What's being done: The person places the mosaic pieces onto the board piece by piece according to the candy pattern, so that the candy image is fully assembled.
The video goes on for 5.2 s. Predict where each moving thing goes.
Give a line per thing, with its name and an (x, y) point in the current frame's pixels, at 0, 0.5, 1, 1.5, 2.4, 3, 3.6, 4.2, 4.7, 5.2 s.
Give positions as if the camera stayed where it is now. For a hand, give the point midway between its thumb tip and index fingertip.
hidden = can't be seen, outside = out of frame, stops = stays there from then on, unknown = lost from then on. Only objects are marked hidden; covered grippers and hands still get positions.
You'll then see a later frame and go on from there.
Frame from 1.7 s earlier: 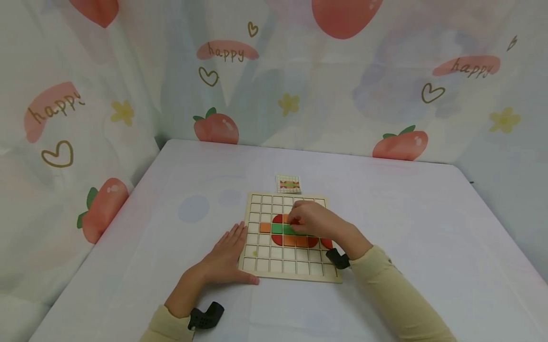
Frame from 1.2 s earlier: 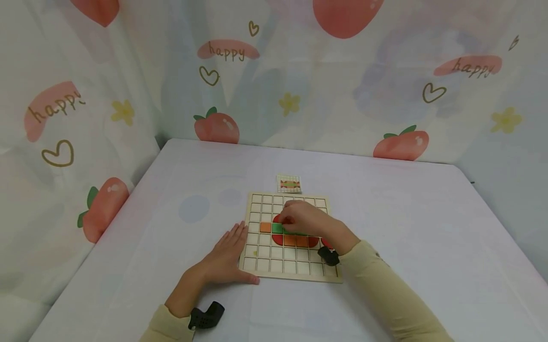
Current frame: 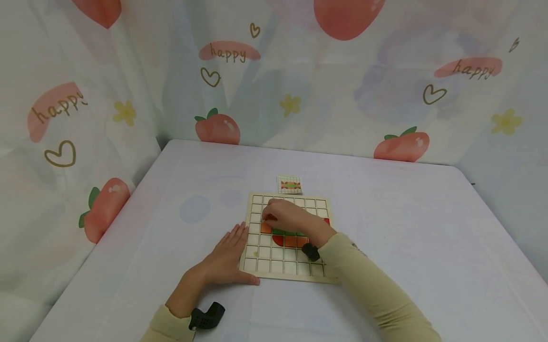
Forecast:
right hand: (274, 223) (273, 221) (272, 222) (281, 220) (307, 233) (328, 235) (348, 240) (365, 255) (372, 272) (372, 272)

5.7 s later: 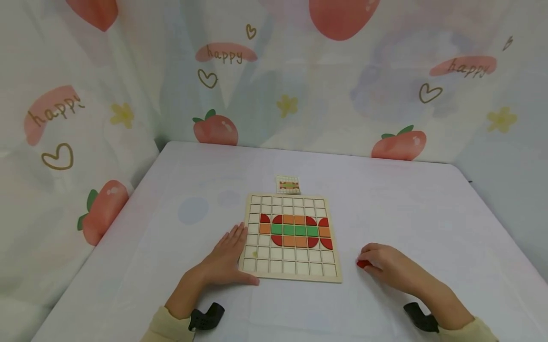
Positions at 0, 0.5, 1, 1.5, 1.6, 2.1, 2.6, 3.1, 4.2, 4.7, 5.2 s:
red quarter-circle mosaic piece: (364, 263) (344, 249) (321, 244) (292, 241) (288, 241) (275, 240) (268, 241) (265, 242) stops
right hand: (368, 266) (350, 252) (326, 248) (300, 245) (296, 245) (282, 245) (275, 244) stops

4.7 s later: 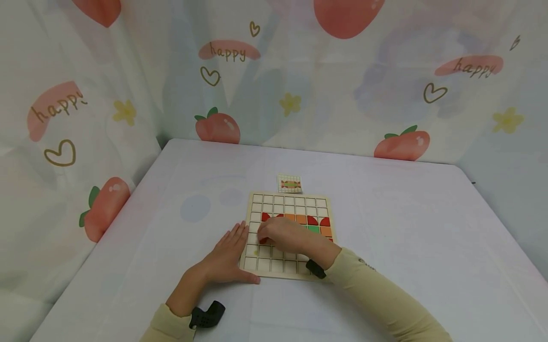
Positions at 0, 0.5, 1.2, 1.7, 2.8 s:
right hand: (272, 243) (273, 244) (289, 239) (277, 245) (314, 240)

